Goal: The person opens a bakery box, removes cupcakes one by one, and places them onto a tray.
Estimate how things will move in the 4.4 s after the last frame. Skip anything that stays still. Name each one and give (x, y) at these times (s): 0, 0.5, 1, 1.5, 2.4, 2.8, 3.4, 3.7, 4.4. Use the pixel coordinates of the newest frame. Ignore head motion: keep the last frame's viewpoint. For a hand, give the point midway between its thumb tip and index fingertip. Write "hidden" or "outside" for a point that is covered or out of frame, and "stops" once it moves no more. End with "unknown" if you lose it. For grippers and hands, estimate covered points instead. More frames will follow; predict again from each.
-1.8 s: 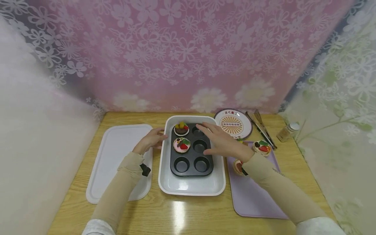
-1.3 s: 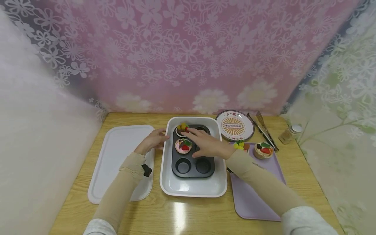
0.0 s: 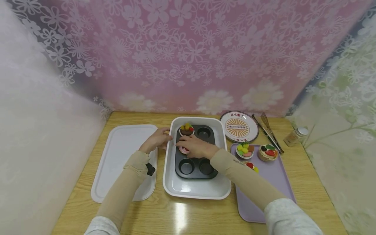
pink frosted strawberry cupcake: (185, 148) (185, 148) (185, 148) (185, 147) (198, 138) (212, 136) (231, 137) (240, 138) (267, 153)
right hand: (186, 151) (186, 151) (186, 151) (186, 151) (197, 140) (211, 136) (230, 136) (237, 138) (262, 151)

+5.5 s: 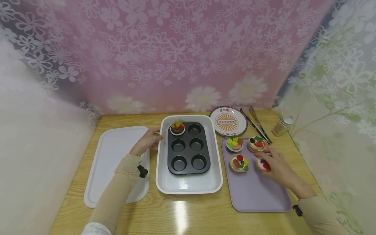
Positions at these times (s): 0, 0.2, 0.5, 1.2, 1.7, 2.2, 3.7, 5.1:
right hand: (260, 162) (260, 162) (258, 163) (257, 162) (249, 142) (215, 123) (178, 124) (174, 130)

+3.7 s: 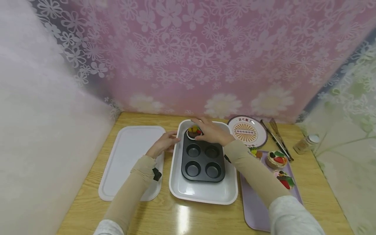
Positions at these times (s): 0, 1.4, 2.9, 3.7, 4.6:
chocolate fruit-topped cupcake: (195, 133) (194, 133) (194, 133) (194, 130) (207, 130)
right hand: (197, 128) (191, 134) (193, 135) (194, 131) (206, 131)

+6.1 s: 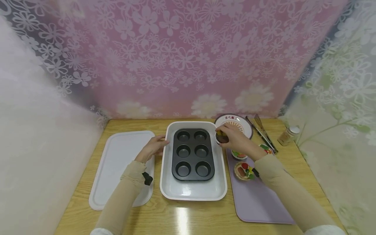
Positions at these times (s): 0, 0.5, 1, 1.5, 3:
chocolate fruit-topped cupcake: (223, 136) (233, 142) (243, 150) (250, 163) (248, 191)
right hand: (220, 138) (232, 143) (241, 152) (247, 164) (246, 192)

